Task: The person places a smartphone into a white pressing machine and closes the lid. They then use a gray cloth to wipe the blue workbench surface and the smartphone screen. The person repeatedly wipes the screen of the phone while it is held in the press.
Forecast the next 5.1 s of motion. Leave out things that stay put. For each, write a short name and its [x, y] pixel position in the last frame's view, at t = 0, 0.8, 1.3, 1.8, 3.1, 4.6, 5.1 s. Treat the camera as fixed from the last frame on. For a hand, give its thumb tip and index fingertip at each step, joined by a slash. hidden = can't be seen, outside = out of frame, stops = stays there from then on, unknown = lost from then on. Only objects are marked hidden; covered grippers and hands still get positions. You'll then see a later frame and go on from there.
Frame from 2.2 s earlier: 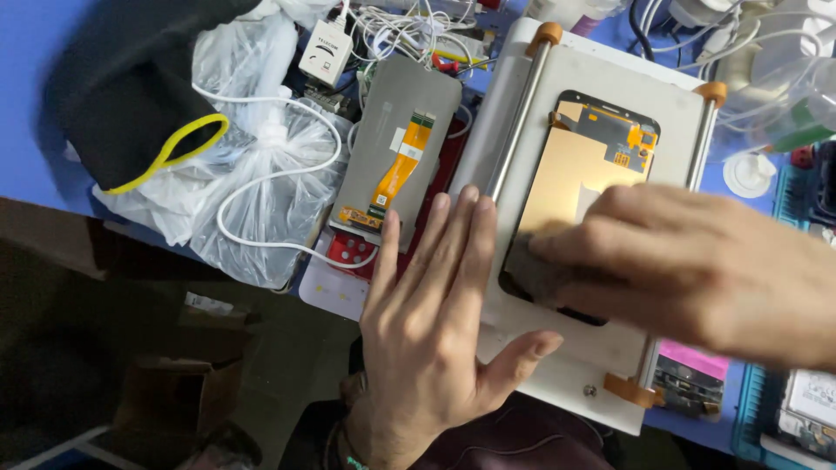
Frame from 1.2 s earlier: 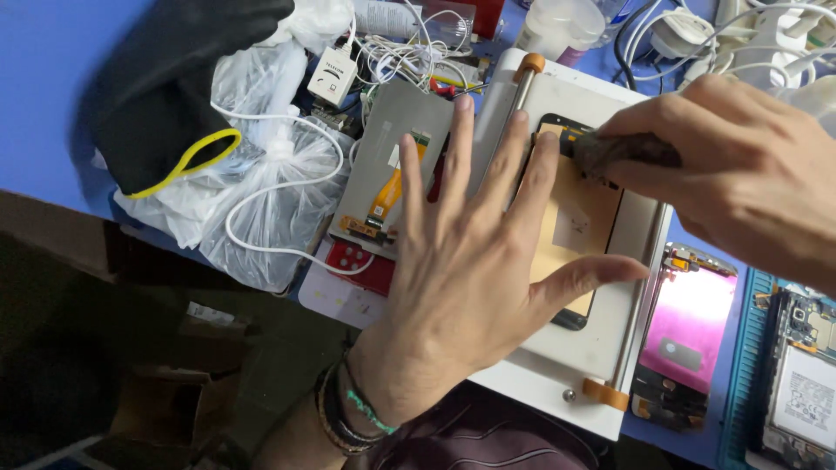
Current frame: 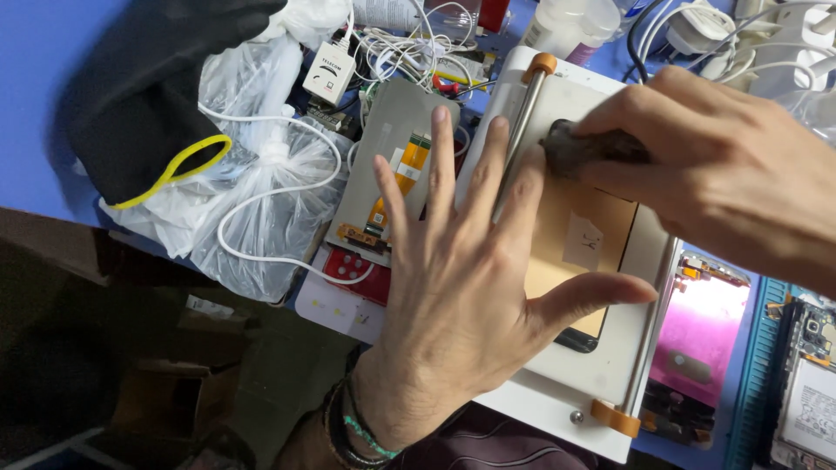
dark gray wiping cloth: [588, 149] [614, 155] [612, 143] [587, 143] [638, 167] [625, 161] [613, 157]
left hand: [641, 307]/[540, 159] [636, 309]/[547, 162] [646, 310]/[545, 164] [646, 315]/[542, 167] [651, 327]/[545, 156] [656, 319]/[548, 152] [648, 321]/[556, 148]
right hand: [620, 171]/[581, 160] [646, 175]/[605, 162] [662, 165]/[606, 158] [608, 168]/[588, 147] [672, 175]/[633, 179] [656, 183]/[623, 168] [641, 187]/[619, 164]

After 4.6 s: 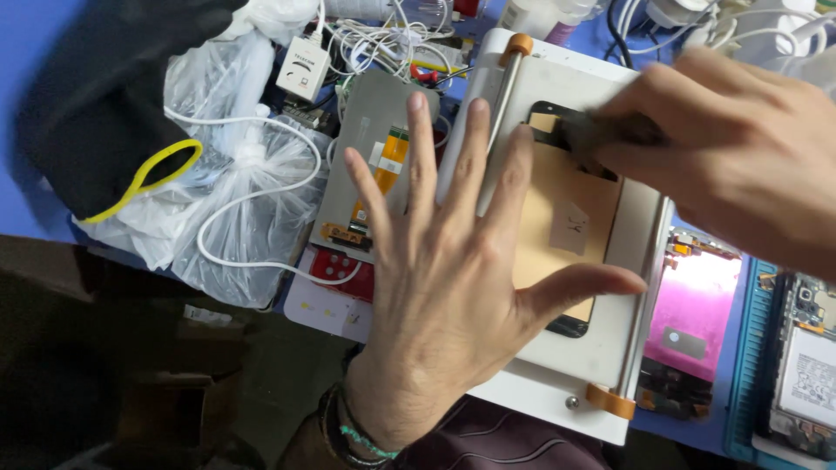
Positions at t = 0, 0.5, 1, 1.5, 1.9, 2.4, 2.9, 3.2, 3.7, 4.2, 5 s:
dark gray wiping cloth: [604, 134] [591, 131] [620, 154] [596, 130] [729, 104] [619, 133] [629, 151] [596, 132] [641, 136] [657, 157] [663, 153]
left hand: [633, 295]/[521, 128] [625, 297]/[529, 124] [631, 303]/[525, 126] [624, 303]/[528, 134] [630, 307]/[530, 137] [632, 305]/[529, 133] [630, 305]/[530, 131] [636, 301]/[531, 138] [632, 302]/[551, 148] [641, 309]/[541, 141] [636, 309]/[538, 142]
right hand: [635, 155]/[602, 142] [620, 160]/[598, 138] [640, 180]/[622, 160] [639, 153]/[603, 149] [726, 107]/[724, 83] [658, 160]/[625, 147] [657, 158]/[620, 161] [631, 159]/[603, 149] [665, 139]/[631, 145] [670, 190]/[650, 165] [687, 182]/[651, 163]

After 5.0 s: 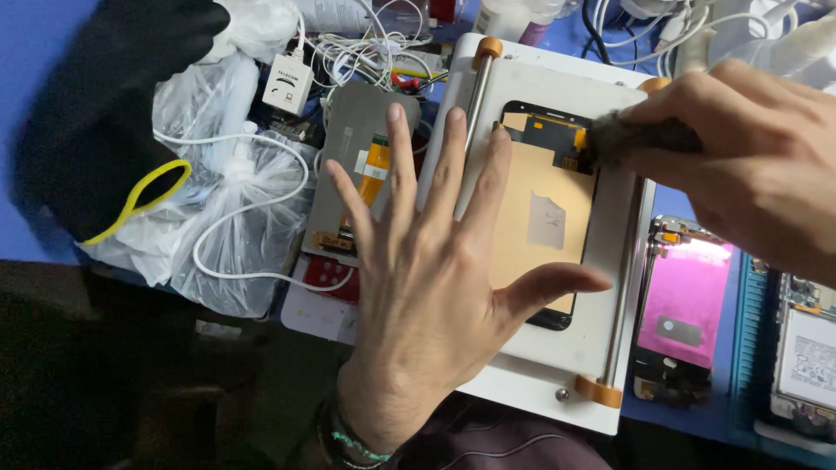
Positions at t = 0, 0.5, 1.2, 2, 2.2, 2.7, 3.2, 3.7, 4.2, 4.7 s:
dark gray wiping cloth: [632, 138] [619, 139] [607, 152] [634, 216] [615, 160] [611, 271] [618, 229] [616, 226] [659, 141] [620, 237]
left hand: [599, 291]/[499, 139] [593, 286]/[492, 141] [595, 286]/[491, 141] [595, 291]/[492, 136] [593, 291]/[492, 143] [599, 306]/[495, 141] [594, 312]/[498, 139] [601, 315]/[495, 141] stops
right hand: [659, 165]/[621, 149] [631, 159]/[613, 140] [620, 179]/[609, 156] [634, 223]/[620, 203] [633, 182]/[617, 168] [618, 292]/[600, 262] [629, 246]/[610, 204] [631, 255]/[603, 213] [687, 165]/[644, 153] [633, 267]/[620, 225]

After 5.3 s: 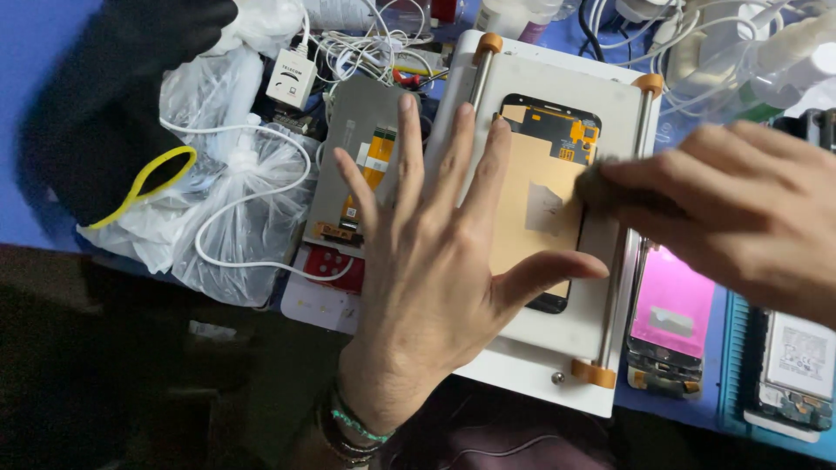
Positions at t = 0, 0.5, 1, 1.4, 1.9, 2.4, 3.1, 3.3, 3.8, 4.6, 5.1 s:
dark gray wiping cloth: [620, 191] [632, 171] [530, 165] [626, 212] [611, 212] [607, 215] [593, 257] [596, 278] [589, 251] [532, 236] [534, 159]
left hand: [597, 279]/[501, 127] [596, 281]/[503, 133] [598, 289]/[491, 129] [599, 290]/[494, 130] [516, 201]/[493, 135] [548, 255]/[511, 136] [549, 290]/[518, 146] [553, 292]/[519, 145] [562, 300]/[518, 145] [530, 309]/[532, 150] [529, 297]/[515, 124]
right hand: [626, 227]/[609, 187] [629, 195]/[613, 176] [550, 207]/[530, 184] [637, 227]/[620, 210] [626, 231]/[605, 209] [622, 239]/[600, 212] [607, 286]/[581, 248] [603, 292]/[585, 251] [602, 288]/[576, 239] [559, 283]/[555, 265] [561, 194]/[545, 179]

